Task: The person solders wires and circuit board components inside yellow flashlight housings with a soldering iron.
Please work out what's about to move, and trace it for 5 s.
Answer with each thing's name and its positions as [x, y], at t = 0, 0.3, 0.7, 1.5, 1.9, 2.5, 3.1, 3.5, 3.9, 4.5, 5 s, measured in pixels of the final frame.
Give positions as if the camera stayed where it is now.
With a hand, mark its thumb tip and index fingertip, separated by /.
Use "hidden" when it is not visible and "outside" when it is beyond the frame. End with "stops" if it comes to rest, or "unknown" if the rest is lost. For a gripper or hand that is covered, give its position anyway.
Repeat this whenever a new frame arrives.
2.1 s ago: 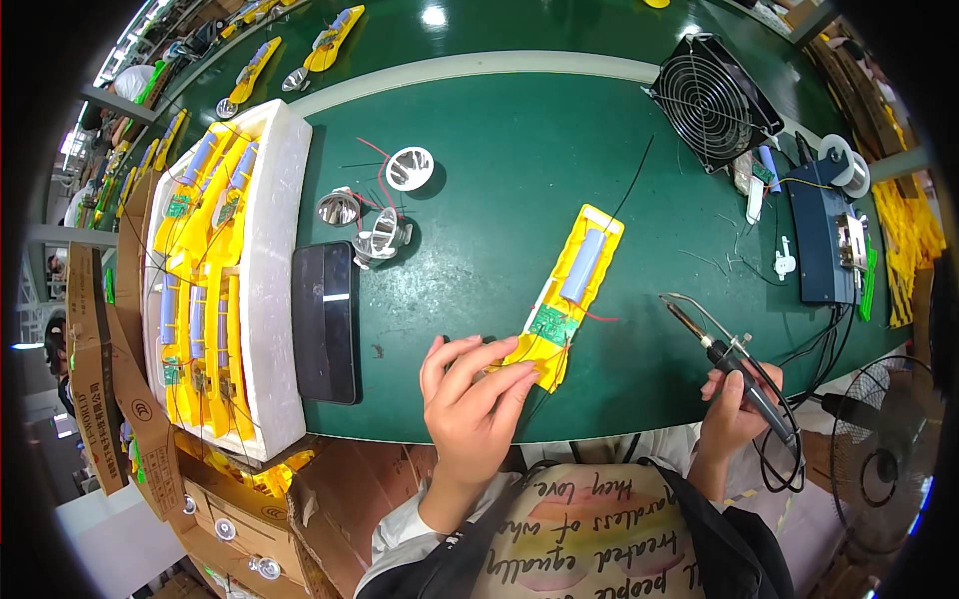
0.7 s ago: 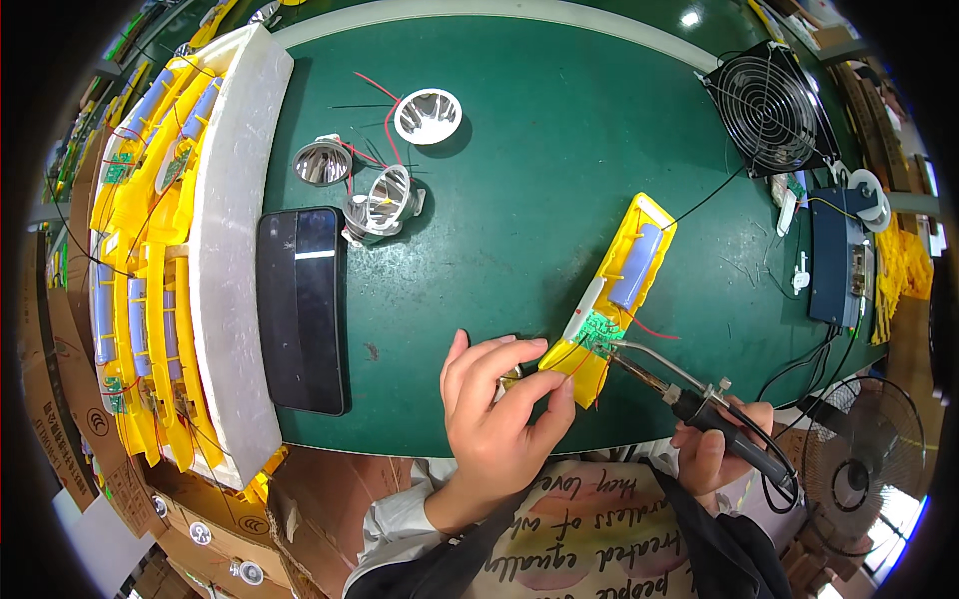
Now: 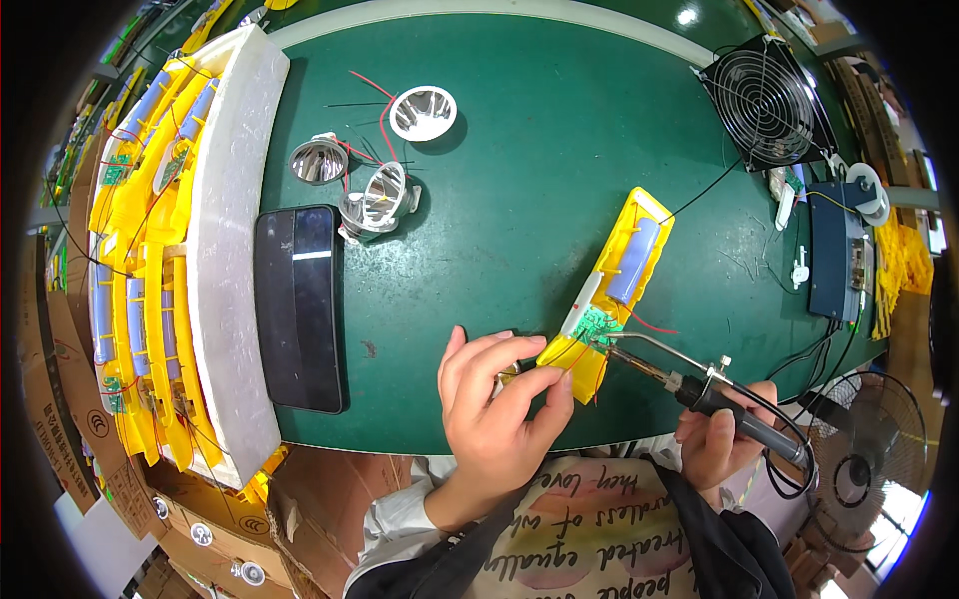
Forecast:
soldering iron: [707, 400] [708, 402] [706, 406] [789, 367] [787, 318] [774, 295] [782, 323] [786, 337] [785, 345] [775, 342] [763, 411]
yellow flashlight housing: [611, 294] [613, 294] [611, 293] [596, 195] outside outside stops
yellow flashlight housing: [109, 359] [109, 359] [109, 359] hidden hidden [115, 343] [588, 242] [585, 262] [585, 262] [585, 262] [600, 265]
silver reflector cup with wires: [508, 373] [507, 373] hidden hidden hidden outside stops
silver reflector cup with wires: [423, 114] [423, 114] [423, 114] [423, 114] [423, 114] [423, 114] [423, 114] [423, 114] [372, 85] hidden hidden
lavender cylindrical battery: [102, 311] [102, 311] [102, 311] hidden hidden [116, 312] [595, 224] [611, 215] [611, 215] [611, 215] [624, 214]
left hand: [556, 379]/[553, 378] [555, 379]/[552, 377] [552, 379]/[550, 378] [586, 262]/[541, 217] outside [149, 350]/[116, 340] [584, 290]/[543, 238] [366, 111]/[340, 146] [343, 85]/[334, 89] [513, 342]/[511, 324] [539, 338]/[534, 332]
right hand: [719, 413]/[730, 392] [723, 417]/[732, 395] [720, 424]/[734, 395] [797, 374]/[793, 360] [796, 331]/[787, 325] [795, 308]/[785, 310] [791, 335]/[792, 328] [794, 343]/[794, 338] [791, 348]/[793, 343] [782, 344]/[787, 340] [776, 425]/[782, 396]

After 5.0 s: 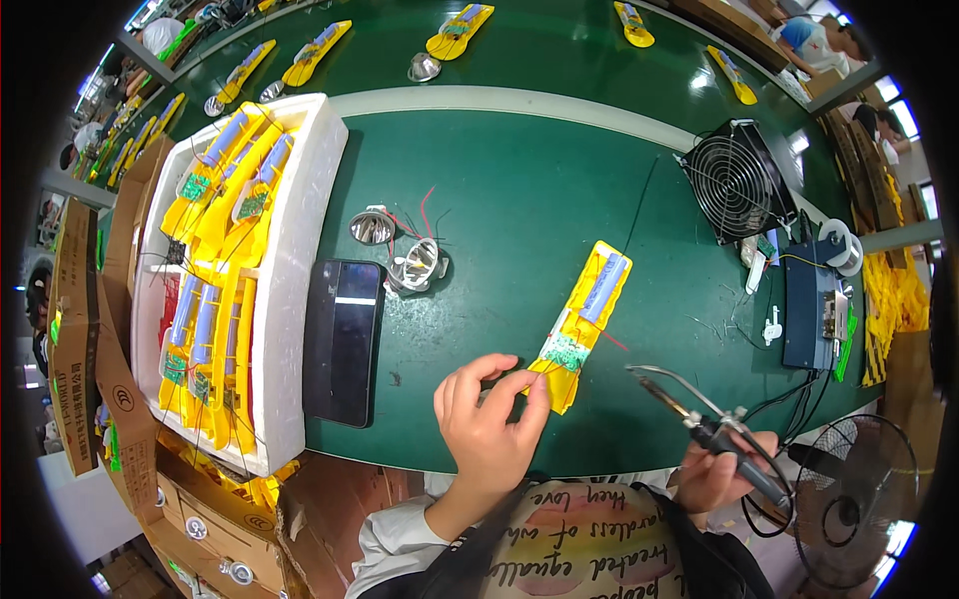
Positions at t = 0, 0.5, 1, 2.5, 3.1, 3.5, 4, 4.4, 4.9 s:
soldering iron: [719, 445] [668, 416] [664, 410] [659, 417] [711, 429] [731, 411] [724, 418] [685, 434] [668, 421]
right hand: [728, 454]/[740, 433] [664, 425]/[687, 408] [667, 417]/[683, 401] [653, 434]/[682, 414] [714, 438]/[729, 428] [734, 411]/[741, 410] [734, 423]/[742, 418] [690, 447]/[709, 430] [668, 432]/[690, 415]

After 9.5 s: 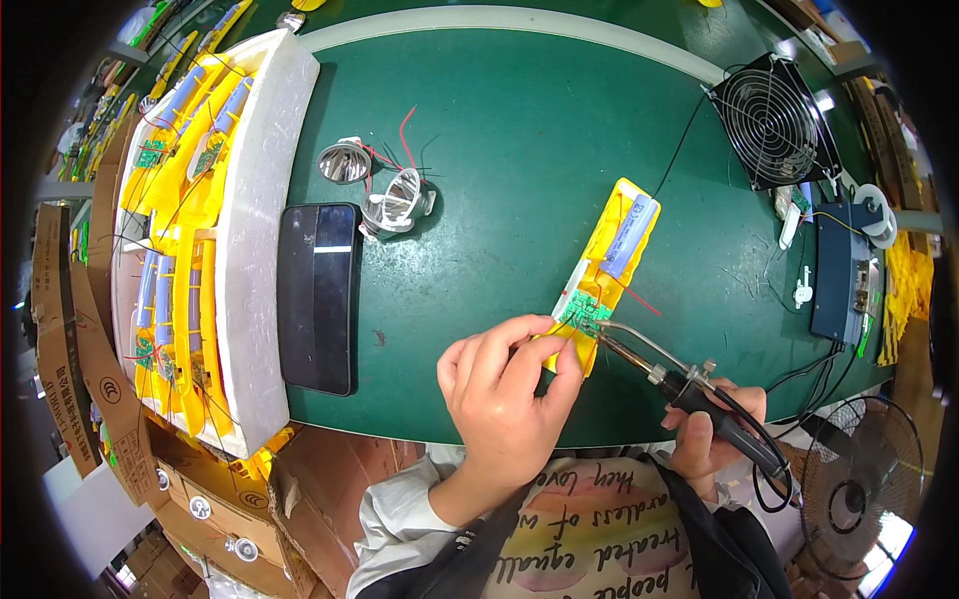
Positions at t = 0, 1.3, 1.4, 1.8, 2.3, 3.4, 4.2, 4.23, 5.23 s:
soldering iron: [691, 398] [686, 396] [685, 396] [694, 397] [698, 400] [767, 333] [794, 329] [795, 331] [797, 337]
yellow flashlight housing: [602, 279] [737, 309] [734, 307] [739, 308] [767, 324] outside hidden hidden hidden
yellow flashlight housing: hidden hidden hidden hidden hidden outside outside [589, 15] [602, 280]
lavender cylindrical battery: [629, 235] [648, 239] [648, 239] [649, 239] [660, 242] outside outside outside outside
left hand: [558, 352]/[553, 350] [555, 350]/[551, 345] [556, 350]/[553, 345] [559, 352]/[553, 346] [557, 349]/[551, 344] outside [561, 38]/[538, 30] [577, 77]/[554, 65] outside
right hand: [690, 417]/[717, 395] [680, 410]/[707, 389] [680, 411]/[707, 392] [690, 412]/[718, 396] [696, 413]/[723, 398] [770, 342]/[776, 335] [803, 338]/[795, 338] [804, 339]/[797, 339] [808, 354]/[802, 363]

